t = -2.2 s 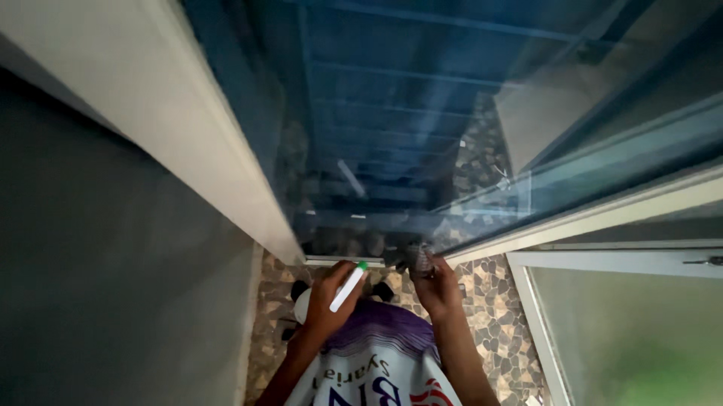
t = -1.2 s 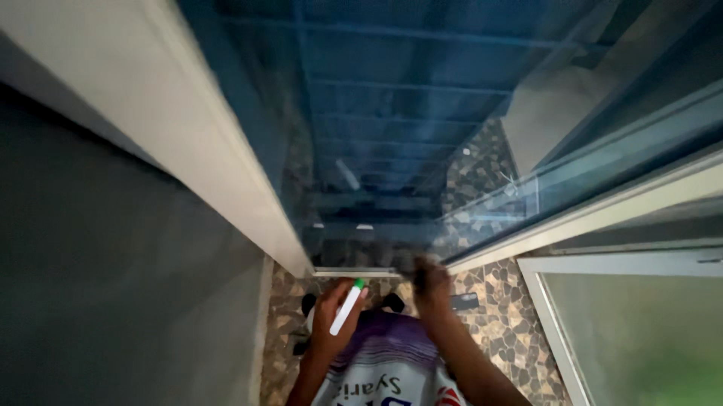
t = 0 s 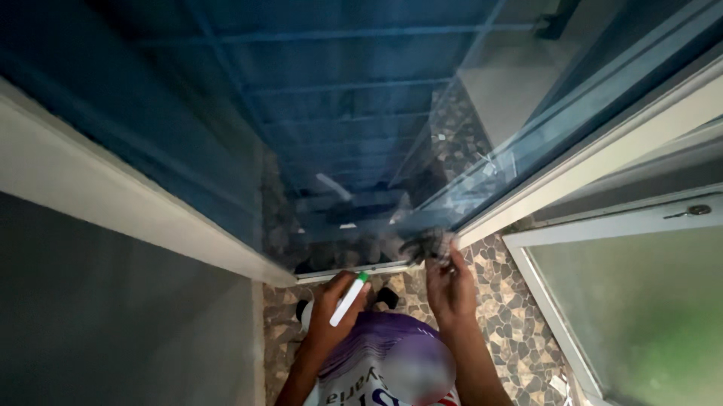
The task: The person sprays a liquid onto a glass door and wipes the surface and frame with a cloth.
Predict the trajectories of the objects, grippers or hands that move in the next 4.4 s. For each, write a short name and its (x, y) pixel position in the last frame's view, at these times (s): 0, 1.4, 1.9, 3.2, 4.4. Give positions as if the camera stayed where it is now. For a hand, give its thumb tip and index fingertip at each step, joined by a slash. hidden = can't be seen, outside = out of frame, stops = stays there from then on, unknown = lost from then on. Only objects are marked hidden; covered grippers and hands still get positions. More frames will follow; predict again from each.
white spray bottle with green nozzle: (343, 304) (359, 304) (353, 304) (356, 306) (375, 299)
checkered cloth: (436, 249) (400, 268) (444, 249) (399, 267) (473, 227)
left hand: (367, 288)/(365, 283) (389, 289)/(384, 284) (378, 287)/(376, 285) (384, 295)/(373, 269) (402, 280)/(396, 274)
right hand: (452, 249)/(441, 240) (409, 264)/(409, 258) (429, 245)/(442, 237) (397, 276)/(406, 249) (454, 244)/(487, 222)

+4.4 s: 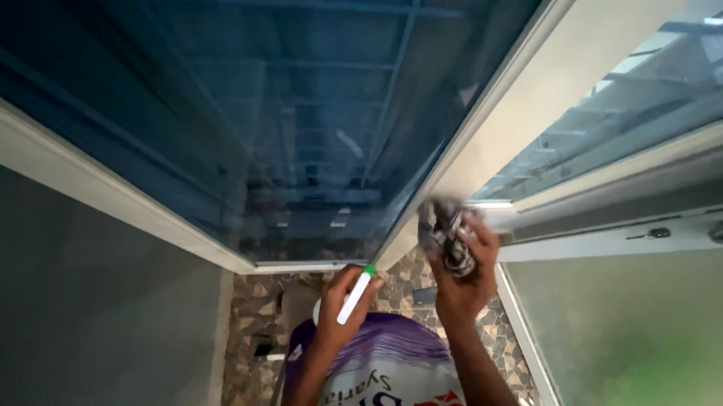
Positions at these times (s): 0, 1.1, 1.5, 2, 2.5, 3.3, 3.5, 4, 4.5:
white spray bottle with green nozzle: (349, 301) (331, 312) (335, 308) (344, 302) (348, 301) (336, 308) (329, 307) (310, 303) (268, 318)
checkered cloth: (448, 235) (399, 233) (422, 241) (414, 248) (403, 254) (400, 244) (408, 252) (377, 244) (365, 256)
left hand: (378, 284)/(372, 278) (354, 287)/(351, 280) (360, 285)/(355, 278) (370, 283)/(364, 276) (379, 284)/(371, 280) (364, 291)/(358, 282) (355, 289)/(349, 281) (334, 282)/(332, 276) (288, 291)/(285, 285)
right hand: (430, 250)/(461, 230) (378, 237)/(366, 231) (398, 250)/(397, 241) (391, 252)/(386, 245) (399, 270)/(383, 251) (383, 252)/(371, 236) (401, 264)/(384, 249) (373, 247)/(364, 243) (360, 262)/(355, 251)

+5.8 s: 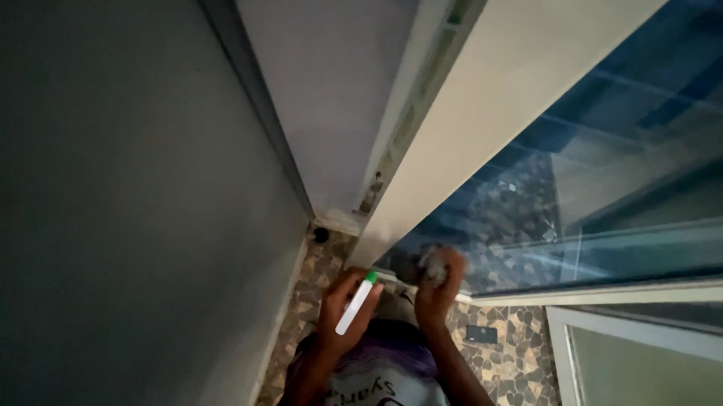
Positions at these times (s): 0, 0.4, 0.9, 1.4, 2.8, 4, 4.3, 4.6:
white spray bottle with green nozzle: (352, 308) (347, 307) (348, 307) (355, 302) (357, 305) (361, 299) (376, 300) (394, 306)
checkered cloth: (435, 265) (461, 223) (440, 253) (404, 258) (518, 236) (446, 266) (598, 278) (464, 261)
left hand: (378, 284)/(374, 285) (372, 284)/(371, 278) (372, 286)/(372, 282) (379, 280)/(377, 276) (381, 285)/(378, 278) (384, 281)/(380, 278) (400, 283)/(397, 276) (422, 289)/(417, 285)
right hand: (428, 266)/(442, 252) (438, 230)/(490, 219) (432, 259)/(441, 245) (405, 266)/(397, 249) (488, 227)/(512, 233) (434, 261)/(447, 255) (577, 276)/(635, 285) (438, 262)/(449, 250)

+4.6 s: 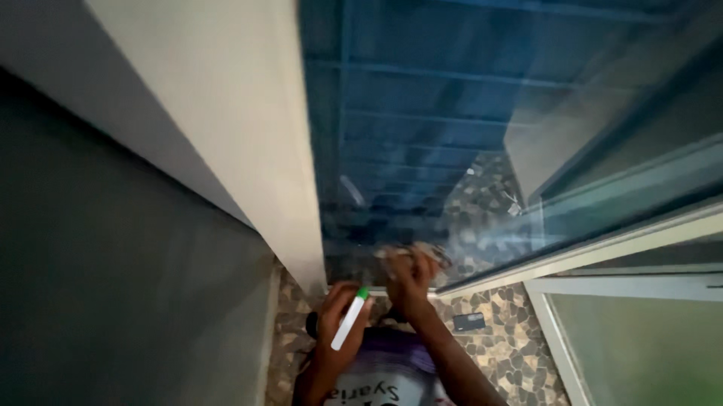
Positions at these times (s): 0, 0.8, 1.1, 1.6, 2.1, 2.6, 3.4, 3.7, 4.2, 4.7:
white spray bottle with green nozzle: (347, 323) (375, 325) (400, 329) (429, 330) (428, 333) (394, 339) (364, 342) (358, 341) (352, 337) (347, 330)
checkered cloth: (413, 258) (506, 271) (496, 266) (537, 263) (495, 246) (500, 237) (396, 237) (467, 243) (432, 253) (385, 247)
left hand: (370, 299)/(367, 296) (395, 301)/(391, 297) (422, 307)/(416, 302) (450, 308)/(445, 303) (444, 305)/(437, 300) (408, 311)/(401, 305) (376, 312)/(372, 307) (369, 310)/(368, 308) (365, 307)/(361, 304) (362, 300)/(358, 297)
right hand: (392, 265)/(395, 252) (488, 268)/(509, 260) (465, 263)/(488, 252) (496, 261)/(533, 245) (470, 261)/(488, 235) (463, 241)/(493, 225) (396, 257)/(376, 236) (446, 246)/(454, 229) (420, 263)/(405, 249) (385, 267)/(368, 254)

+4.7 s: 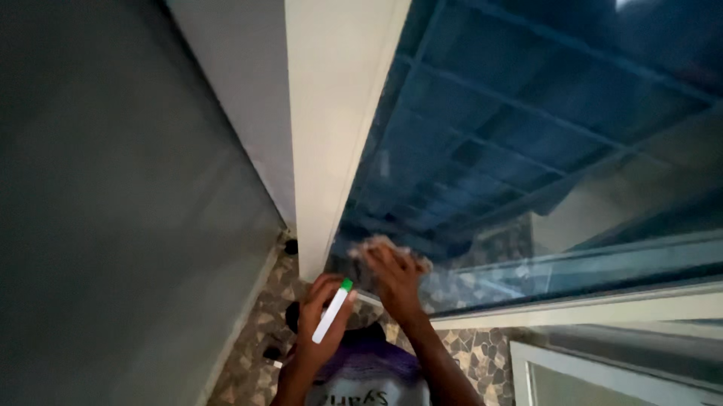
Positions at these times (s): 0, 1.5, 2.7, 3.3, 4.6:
white spray bottle with green nozzle: (330, 315) (375, 312) (438, 335) (447, 337) (462, 354)
checkered cloth: (387, 255) (372, 275) (320, 264) (336, 250) (348, 232)
left hand: (354, 291)/(350, 288) (397, 307)/(386, 283) (316, 269)/(291, 258) (348, 268)/(321, 253) (367, 243)/(341, 233)
right hand: (380, 274)/(370, 255) (351, 321)/(387, 268) (425, 325)/(420, 309) (439, 326)/(431, 305) (451, 341)/(443, 322)

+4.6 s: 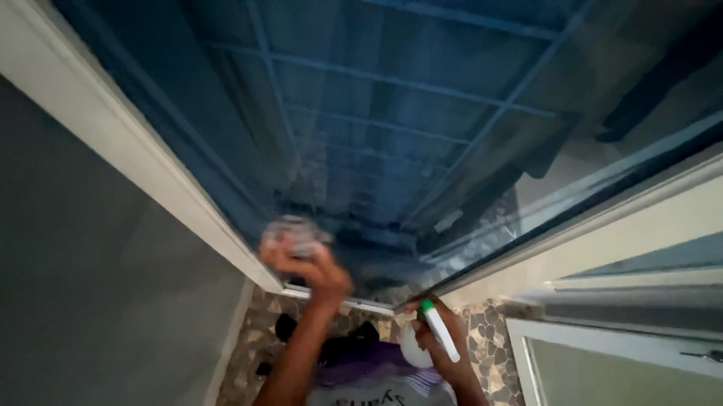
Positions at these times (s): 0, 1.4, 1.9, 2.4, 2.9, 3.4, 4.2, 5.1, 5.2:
checkered cloth: (294, 237) (375, 260) (331, 245) (275, 241) (296, 248) (339, 259) (373, 245) (419, 261) (401, 270)
left hand: (317, 244)/(287, 239) (379, 265)/(377, 256) (349, 248)/(326, 241) (295, 241)/(267, 236) (310, 242)/(280, 237) (349, 256)/(341, 248) (393, 261)/(377, 248) (441, 278)/(435, 260) (414, 276)/(416, 265)
right hand: (418, 326)/(409, 308) (414, 324)/(406, 303) (413, 319)/(403, 299) (421, 324)/(410, 307) (422, 319)/(416, 309) (419, 317)/(414, 310) (435, 320)/(432, 301) (431, 312)/(436, 293) (434, 315)/(436, 291)

